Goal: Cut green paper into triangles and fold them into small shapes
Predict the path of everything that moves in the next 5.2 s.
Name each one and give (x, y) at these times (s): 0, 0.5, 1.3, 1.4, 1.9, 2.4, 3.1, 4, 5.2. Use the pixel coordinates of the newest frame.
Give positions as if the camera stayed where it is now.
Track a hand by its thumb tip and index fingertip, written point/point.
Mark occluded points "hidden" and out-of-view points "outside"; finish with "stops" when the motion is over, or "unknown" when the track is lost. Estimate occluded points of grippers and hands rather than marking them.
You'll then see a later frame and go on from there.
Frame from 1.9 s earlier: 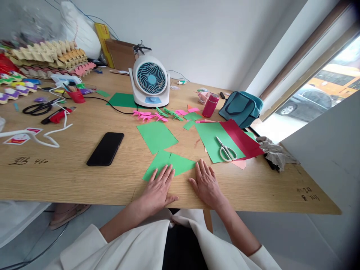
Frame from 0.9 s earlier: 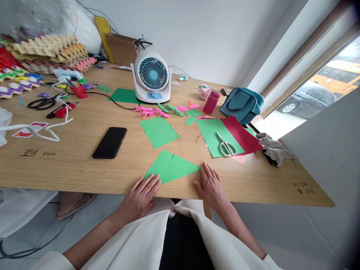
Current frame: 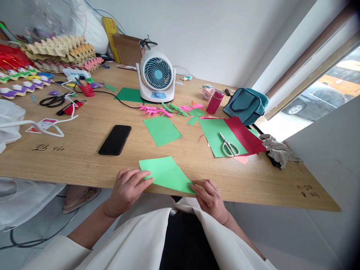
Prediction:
folded green paper triangle: (167, 173) (163, 156) (185, 151) (185, 149) (184, 147) (188, 143) (186, 134) (176, 145) (181, 143)
white-handled scissors: (228, 146) (228, 146) (228, 146) (228, 146) (228, 146) (228, 146) (228, 146) (225, 133) (208, 131)
left hand: (144, 181)/(154, 181) (152, 158)/(164, 160) (182, 157)/(180, 156) (183, 156)/(181, 154) (173, 137)/(165, 146) (180, 131)/(178, 138) (177, 119)/(177, 126) (175, 130)/(174, 133) (181, 139)/(183, 139)
right hand: (198, 192)/(189, 186) (202, 170)/(192, 166) (187, 164)/(186, 162) (184, 166)/(183, 161) (174, 173)/(178, 179) (177, 165)/(178, 174) (173, 172)/(176, 178) (223, 134)/(224, 137) (197, 137)/(202, 136)

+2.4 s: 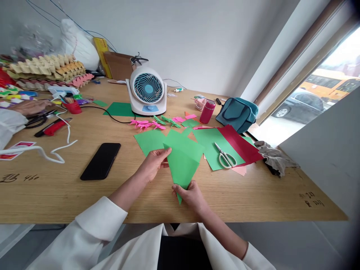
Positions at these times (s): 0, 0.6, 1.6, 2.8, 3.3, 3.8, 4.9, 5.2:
folded green paper triangle: (183, 160) (180, 150) (170, 161) (176, 159) (163, 140) (159, 142) (160, 147) (160, 147)
white-handled scissors: (224, 157) (224, 157) (220, 145) (203, 144) (193, 152) (186, 163) stops
left hand: (173, 149)/(171, 155) (169, 135)/(170, 142) (168, 145)/(167, 149) (175, 155)/(178, 154) (160, 140)/(161, 137) (158, 140)/(159, 136) (160, 142)/(162, 139) (160, 142)/(161, 139)
right hand: (171, 185)/(174, 195) (167, 195)/(172, 201) (218, 146)/(219, 148) (192, 151)/(197, 149) (191, 154)/(188, 159) (182, 167)/(185, 174) stops

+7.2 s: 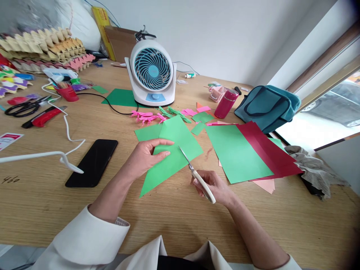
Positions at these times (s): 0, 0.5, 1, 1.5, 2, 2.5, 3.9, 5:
folded green paper triangle: (171, 157) (172, 159) (174, 161) (174, 163) (174, 164) (174, 167) (175, 170) (174, 176)
left hand: (171, 153)/(173, 146) (173, 154)/(175, 147) (174, 156)/(176, 150) (175, 157)/(177, 150) stops

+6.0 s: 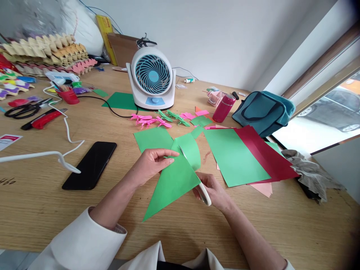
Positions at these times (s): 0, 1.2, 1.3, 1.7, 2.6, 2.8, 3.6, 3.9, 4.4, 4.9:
folded green paper triangle: (173, 181) (175, 186) (175, 185) (175, 188) (176, 191) (175, 192) (175, 191) (178, 189) (157, 153) (176, 162)
white-handled scissors: (199, 182) (198, 179) (198, 179) (197, 176) (196, 175) (195, 174) (195, 174) (196, 172) (197, 165) (220, 154)
green paper offcut strip: (191, 151) (192, 152) (192, 151) (193, 153) (193, 154) (193, 154) (194, 154) (194, 160) (189, 160) (210, 158)
left hand: (175, 161)/(178, 156) (176, 163)/(181, 161) (176, 163)/(181, 161) (177, 166)/(183, 164) (178, 167)/(183, 167) (178, 167)/(183, 167) (178, 166)/(183, 167) (178, 166)/(182, 164) (156, 142)/(153, 137) (171, 153)/(170, 144)
right hand: (190, 182)/(198, 193) (189, 179)/(195, 190) (189, 179)/(195, 190) (189, 178)/(194, 189) (189, 178)/(191, 188) (189, 178)/(193, 189) (189, 177)/(196, 187) (193, 172)/(199, 183) (198, 174)/(202, 175) (219, 161)/(222, 160)

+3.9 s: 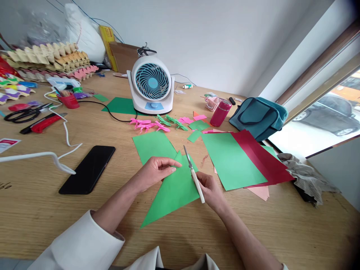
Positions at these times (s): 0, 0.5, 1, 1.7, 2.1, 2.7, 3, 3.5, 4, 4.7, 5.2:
folded green paper triangle: (175, 191) (155, 156) (174, 165) (189, 169) (207, 157) (205, 154) stops
white-handled scissors: (194, 175) (195, 168) (218, 158) (228, 164) stops
green paper sheet: (154, 146) (154, 146) (154, 146) (154, 146) (154, 146) (164, 154) (163, 156) (151, 160) (171, 166) (181, 166) (196, 169)
green paper offcut strip: (191, 163) (187, 163) (208, 161) (208, 161) hidden hidden hidden hidden hidden hidden hidden
left hand: (176, 168)/(180, 167) (154, 146)/(151, 141) (169, 156)/(169, 148) (178, 163)/(169, 145) (164, 157)/(162, 145) (172, 171)/(175, 159) (172, 169)/(170, 158) (172, 166)/(169, 159) (181, 183)/(188, 163) (171, 179)/(190, 171) (178, 172)/(179, 175)
right hand: (190, 175)/(197, 186) (196, 177)/(200, 178) (216, 164)/(220, 163) (191, 175)/(190, 167) (212, 162)/(222, 150) (192, 176)/(187, 165) (189, 172)/(186, 160) (182, 160)/(185, 154) (200, 158)/(201, 158) (208, 164)/(204, 161) (197, 171)/(200, 158)

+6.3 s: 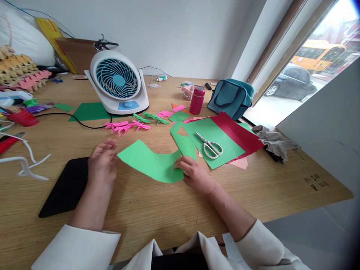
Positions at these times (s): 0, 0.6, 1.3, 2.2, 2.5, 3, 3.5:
green paper sheet: (152, 162) (148, 163) (149, 163) (158, 167) (154, 172) (150, 181) (155, 179)
left hand: (116, 146)/(113, 141) (172, 176)/(174, 167) (167, 168)/(164, 175) (161, 165)/(163, 159) (158, 166)/(157, 171) (156, 166)/(156, 170) (158, 163)/(156, 167)
right hand: (182, 171)/(175, 172) (174, 173)/(172, 173) (182, 170)/(179, 169) (176, 169)/(177, 167) (175, 175)/(175, 171) (178, 168)/(182, 169) (182, 159)/(184, 151)

